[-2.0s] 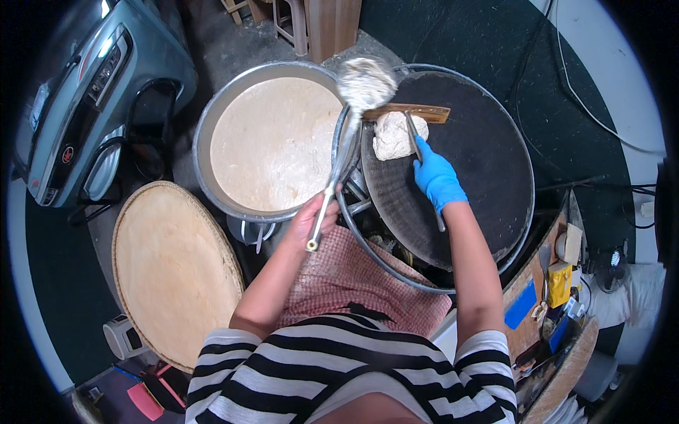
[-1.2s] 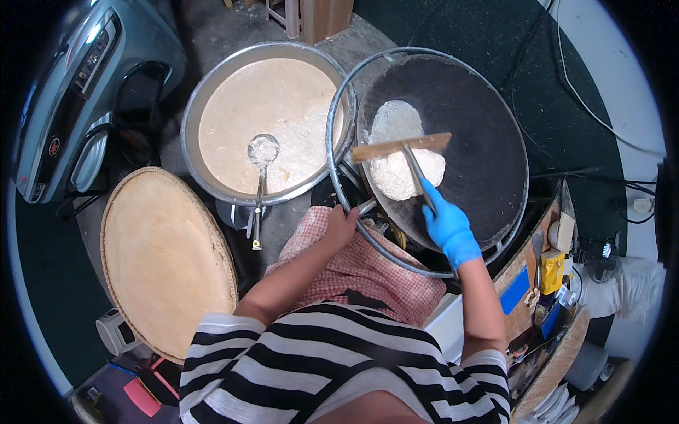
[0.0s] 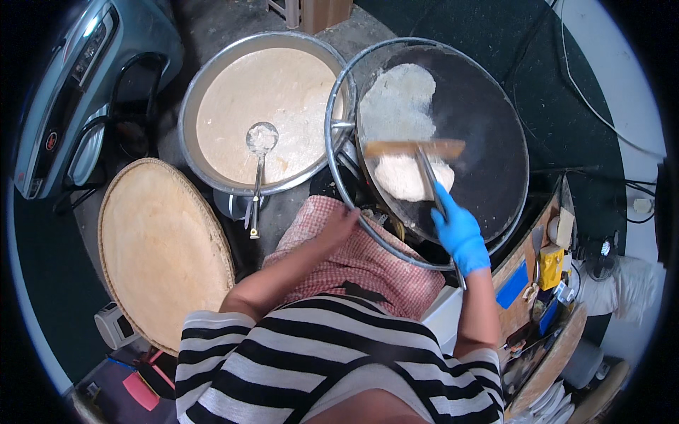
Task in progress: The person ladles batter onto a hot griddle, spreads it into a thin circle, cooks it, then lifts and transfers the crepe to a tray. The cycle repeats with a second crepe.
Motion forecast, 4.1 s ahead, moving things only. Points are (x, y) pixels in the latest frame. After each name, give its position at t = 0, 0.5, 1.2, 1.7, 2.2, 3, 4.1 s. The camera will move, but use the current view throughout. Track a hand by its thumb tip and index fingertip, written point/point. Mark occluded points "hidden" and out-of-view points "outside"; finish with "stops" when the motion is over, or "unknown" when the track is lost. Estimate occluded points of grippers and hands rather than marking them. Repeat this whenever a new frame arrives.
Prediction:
wooden T-shaped batter spreader with metal handle: (422, 157) (424, 144) (427, 162) (433, 168) (437, 170) (424, 157) (439, 160)
left hand: (356, 208)/(357, 210) (341, 177)/(341, 181) (349, 196)/(348, 196) (339, 194)/(341, 195) (345, 186)/(343, 193) (348, 195)/(346, 196) (341, 181)/(339, 185)
right hand: (437, 213)/(439, 183) (436, 200)/(437, 170) (442, 222)/(442, 190) (446, 225)/(447, 194) (453, 226)/(455, 194) (439, 218)/(439, 189) (451, 215)/(453, 183)

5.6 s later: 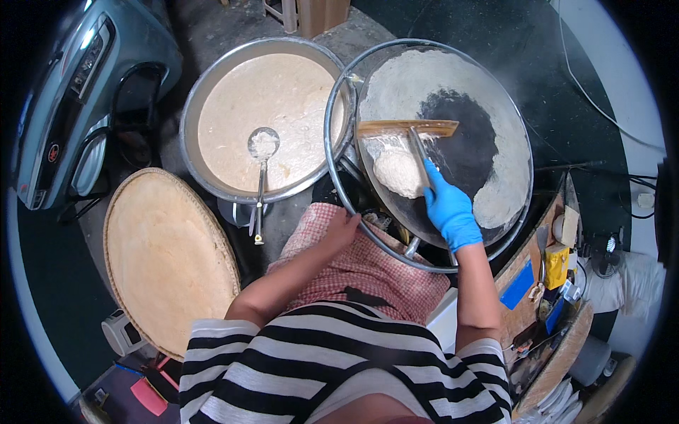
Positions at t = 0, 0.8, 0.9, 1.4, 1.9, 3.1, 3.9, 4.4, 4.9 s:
wooden T-shaped batter spreader with metal handle: (415, 138) (430, 155) (414, 136) (408, 128) (393, 117) (454, 110) (465, 154) (469, 148) (467, 147)
left hand: (355, 212)/(353, 216) (349, 208)/(352, 214) (359, 214)/(358, 217) (337, 165)/(336, 171) (348, 194)/(349, 199) (351, 216)/(354, 221) (351, 217)/(353, 223) (326, 158)/(327, 167) (343, 212)/(346, 215)
right hand: (431, 195)/(432, 166) (445, 210)/(444, 176) (433, 194)/(432, 162) (427, 180)/(425, 150) (428, 167)/(423, 140) (485, 157)/(481, 137) (492, 199)/(491, 178) (500, 189)/(497, 169) (503, 188)/(497, 168)

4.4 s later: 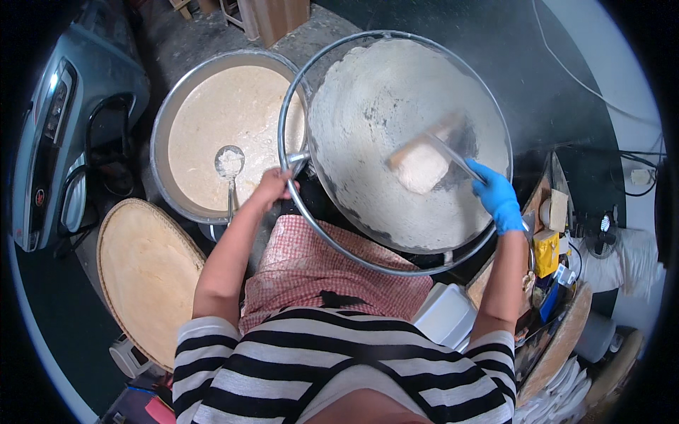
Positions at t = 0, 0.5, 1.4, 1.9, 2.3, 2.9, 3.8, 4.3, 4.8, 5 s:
wooden T-shaped batter spreader with metal handle: (436, 142) (433, 142) (434, 150) (415, 198) (436, 195) (292, 142) (304, 173) (307, 183) (298, 172) (313, 198)
round rotating griddle with metal ring: (405, 145) (406, 146) (407, 145) (406, 144) (407, 144) (409, 141) (419, 152) stops
blue scraper: (511, 271) (511, 271) (511, 271) (511, 271) (511, 271) (511, 271) (508, 269) (506, 267) (458, 254) (417, 219)
left hand: (289, 170)/(292, 179) (312, 223)/(316, 225) (301, 195)/(306, 201) (304, 194)/(310, 201) (342, 238)/(343, 238) (320, 219)/(322, 224) (325, 218)/(333, 208) (319, 229)/(328, 216) (288, 219)/(308, 219) (298, 231)/(317, 235)
right hand: (473, 183)/(468, 162) (477, 181)/(469, 160) (470, 190)/(464, 170) (428, 259)/(433, 237) (465, 226)/(462, 217) (348, 175)/(346, 166) (490, 279)/(514, 285) (495, 276)/(511, 279) (466, 258)/(473, 242) (425, 219)/(439, 204)

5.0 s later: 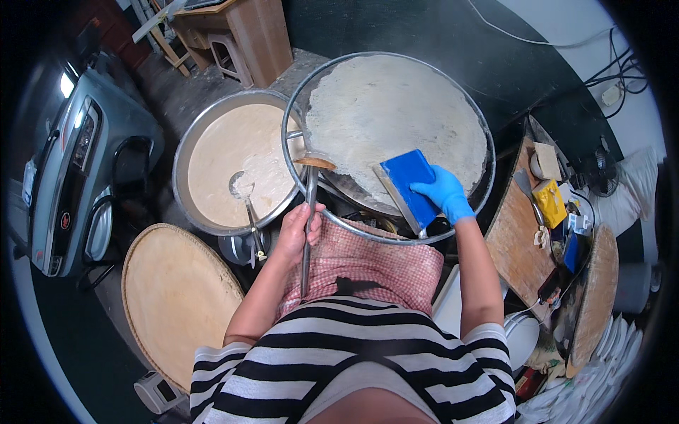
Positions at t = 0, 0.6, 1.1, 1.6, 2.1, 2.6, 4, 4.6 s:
wooden T-shaped batter spreader with metal handle: (313, 175) (308, 182) (353, 186) (328, 169) (331, 163) (351, 157) (297, 145) (285, 145)
blue scraper: (410, 190) (445, 199) (426, 222) (420, 204) (397, 210) (410, 196) (404, 196) (424, 133)
left hand: (305, 203)/(321, 208) (300, 204)/(320, 213) (332, 207)/(342, 222) (316, 202)/(329, 214) (319, 195)/(332, 207) (339, 194)/(348, 202) (293, 188)/(307, 190) (284, 184)/(298, 188)
right hand: (415, 186)/(426, 174) (449, 196)/(452, 194) (428, 218)/(419, 205) (418, 213)/(411, 200) (393, 219)/(389, 208) (442, 219)/(422, 190) (421, 222)/(410, 202) (432, 157)/(430, 152)

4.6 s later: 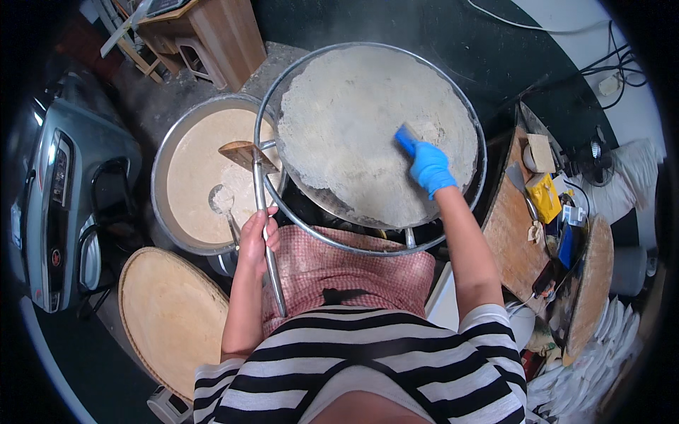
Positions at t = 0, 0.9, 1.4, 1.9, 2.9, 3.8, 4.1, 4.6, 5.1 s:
wooden T-shaped batter spreader with metal handle: (257, 165) (254, 171) (260, 170) (283, 171) (275, 169) (267, 171) stops
blue scraper: (410, 142) (354, 148) (356, 153) (436, 184) (441, 167) (371, 165) (369, 195) (437, 181) (439, 196)
left hand: (261, 209)/(276, 209) (260, 213)/(274, 213) (262, 214)/(277, 213) (280, 214)/(295, 214) (276, 215)/(291, 215) unknown
right hand: (418, 158)/(417, 152) (357, 157)/(351, 147) (377, 168)/(362, 151) (446, 205)/(442, 188) (437, 173)/(437, 159) (382, 186)/(381, 179) (391, 211)/(370, 191) (443, 199)/(441, 182) (451, 217)/(442, 199)

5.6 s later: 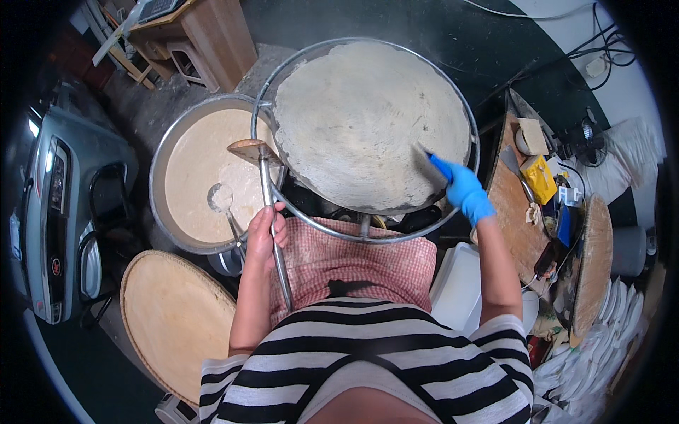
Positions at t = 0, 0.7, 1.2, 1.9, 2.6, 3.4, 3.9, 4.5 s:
wooden T-shaped batter spreader with metal handle: (264, 162) (261, 165) (258, 169) (264, 172) (368, 142) (492, 293) (472, 271) (465, 286)
blue scraper: (438, 164) (418, 151) (358, 214) (448, 203) (397, 229) (483, 310) (471, 291) (453, 260)
left hand: (269, 206)/(283, 206) (266, 208)/(281, 207) (265, 211)/(280, 210) (268, 213)/(283, 212) (383, 190)/(386, 180) (350, 247)/(355, 244) (320, 244)/(324, 242) (304, 235)/(309, 235)
right hand: (449, 185)/(434, 163) (432, 171)/(422, 156) (379, 224)/(368, 206) (456, 205)/(462, 204) (410, 250)/(402, 234) (484, 314)/(474, 311) (472, 295)/(464, 283) (444, 270)/(442, 262)

